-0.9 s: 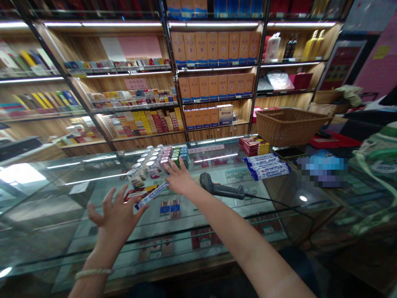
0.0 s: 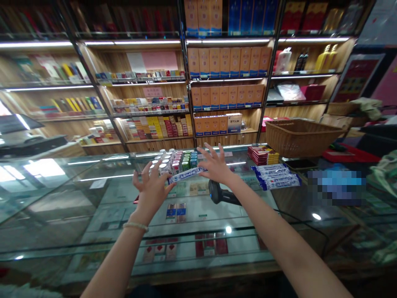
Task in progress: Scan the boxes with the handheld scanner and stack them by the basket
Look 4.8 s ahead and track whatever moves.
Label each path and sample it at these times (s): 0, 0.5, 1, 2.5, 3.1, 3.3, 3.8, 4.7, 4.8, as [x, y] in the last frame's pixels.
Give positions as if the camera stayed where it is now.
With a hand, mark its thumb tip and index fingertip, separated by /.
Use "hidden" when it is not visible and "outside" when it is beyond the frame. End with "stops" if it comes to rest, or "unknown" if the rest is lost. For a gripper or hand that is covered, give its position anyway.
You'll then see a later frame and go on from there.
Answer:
blue and white candy pack: [185, 174] [201, 167] [209, 163] [208, 169] [210, 169] [210, 168] stops
left hand: [172, 182]/[170, 179] [187, 173]/[184, 168] [196, 169]/[194, 163] [198, 169]/[194, 171] [201, 172]/[201, 167] stops
right hand: [200, 174]/[199, 168] [213, 168]/[214, 162] [220, 166]/[222, 160] [219, 168]/[221, 168] [219, 168]/[221, 170] [218, 170]/[219, 166] [219, 171]/[219, 164] [221, 204]/[225, 187] [221, 204]/[225, 190]

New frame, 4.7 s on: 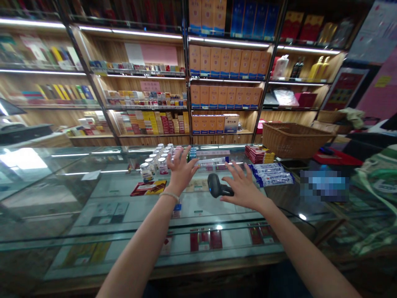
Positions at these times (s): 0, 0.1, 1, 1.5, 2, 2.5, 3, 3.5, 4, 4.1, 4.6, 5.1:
right hand: [220, 198]/[224, 182] [219, 198]/[223, 185] [225, 191]/[226, 182] [223, 190]/[227, 183] [223, 189]/[227, 184] [221, 192]/[225, 185] [220, 198]/[222, 187] [226, 180]/[228, 163] [222, 165]/[220, 157] [221, 165]/[220, 158] [222, 164]/[221, 164] [222, 165]/[221, 165]

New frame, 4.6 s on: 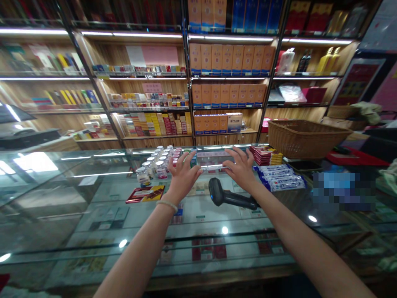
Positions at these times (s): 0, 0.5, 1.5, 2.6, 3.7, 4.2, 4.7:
blue and white candy pack: [212, 166] [212, 168] [215, 167] [227, 162] [292, 169] [292, 172] [290, 174]
left hand: [200, 171]/[199, 171] [203, 175]/[200, 165] [199, 172]/[198, 167] [209, 169]/[207, 163] [271, 175]/[272, 170] [275, 184]/[277, 179] [274, 186]/[278, 182]
right hand: [224, 168]/[224, 167] [224, 168]/[224, 168] [225, 170]/[228, 164] [239, 164]/[239, 158] [301, 170]/[301, 164] [305, 181]/[304, 174] [305, 183]/[301, 178]

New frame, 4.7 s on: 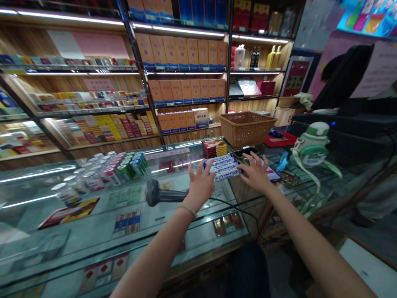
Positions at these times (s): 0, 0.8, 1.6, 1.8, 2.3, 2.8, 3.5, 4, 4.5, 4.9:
left hand: [211, 181]/[216, 177] [214, 183]/[216, 172] [215, 181]/[212, 167] [211, 179]/[209, 166] [186, 175]/[186, 162] [155, 180]/[155, 168] [111, 194]/[112, 182] [74, 209]/[71, 196] [51, 221]/[51, 207] [55, 236]/[49, 215]
right hand: [240, 173]/[238, 168] [234, 177]/[233, 164] [227, 177]/[225, 163] [224, 176]/[221, 162] [203, 175]/[200, 160] [179, 176]/[177, 162] [148, 185]/[147, 169] [110, 198]/[111, 180] [74, 214]/[78, 195] [72, 230]/[79, 203]

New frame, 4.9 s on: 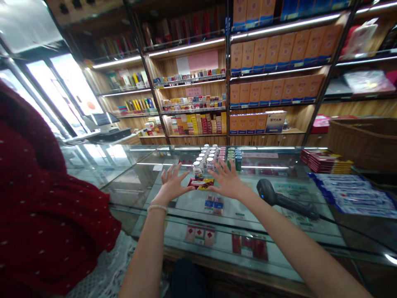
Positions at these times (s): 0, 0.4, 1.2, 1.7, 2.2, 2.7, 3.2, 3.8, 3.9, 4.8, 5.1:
red and yellow flat box: [201, 184] [201, 184] [204, 186] [218, 175] [240, 163] [253, 157] [259, 156] [256, 157] [256, 157] [269, 165] [261, 160]
left hand: [193, 187]/[189, 172] [193, 190]/[190, 177] [196, 195]/[193, 182] [208, 185]/[203, 169] [227, 172]/[222, 155] [240, 164]/[237, 149] [248, 167]/[251, 148] [251, 163]/[251, 150] [250, 163]/[249, 150] [263, 169]/[263, 153] [260, 170]/[254, 152]
right hand: [208, 188]/[209, 171] [208, 192]/[211, 177] [212, 195]/[216, 182] [228, 184]/[230, 169] [250, 171]/[250, 155] [261, 164]/[264, 151] [262, 165]/[265, 150] [261, 167]/[265, 146] [263, 166]/[269, 143] [264, 167]/[264, 151] [264, 166]/[268, 150]

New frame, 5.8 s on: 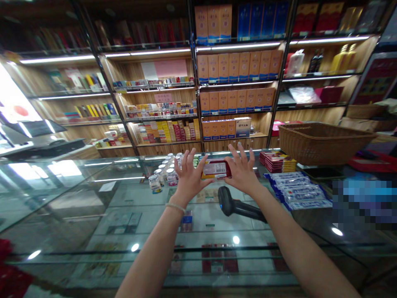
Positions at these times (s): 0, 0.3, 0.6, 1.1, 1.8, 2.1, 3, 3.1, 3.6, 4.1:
black handheld barcode scanner: [238, 207] [238, 207] [238, 207] [238, 207] [233, 204] [232, 201] [227, 194] [228, 194] [228, 195] [227, 200]
red and yellow flat box: [216, 170] [215, 170] [213, 171] [209, 169] stops
left hand: [213, 181]/[207, 157] [211, 181]/[207, 162] [208, 180]/[205, 164] [205, 179]/[200, 164] [202, 177]/[198, 163] stops
right hand: [225, 176]/[225, 161] [224, 176]/[224, 162] [221, 177]/[222, 162] [224, 177]/[223, 160] [231, 216]/[235, 201] [235, 209]/[235, 200] [228, 205]/[229, 193] [228, 204]/[229, 191] [230, 203]/[229, 194] [228, 208]/[230, 199]

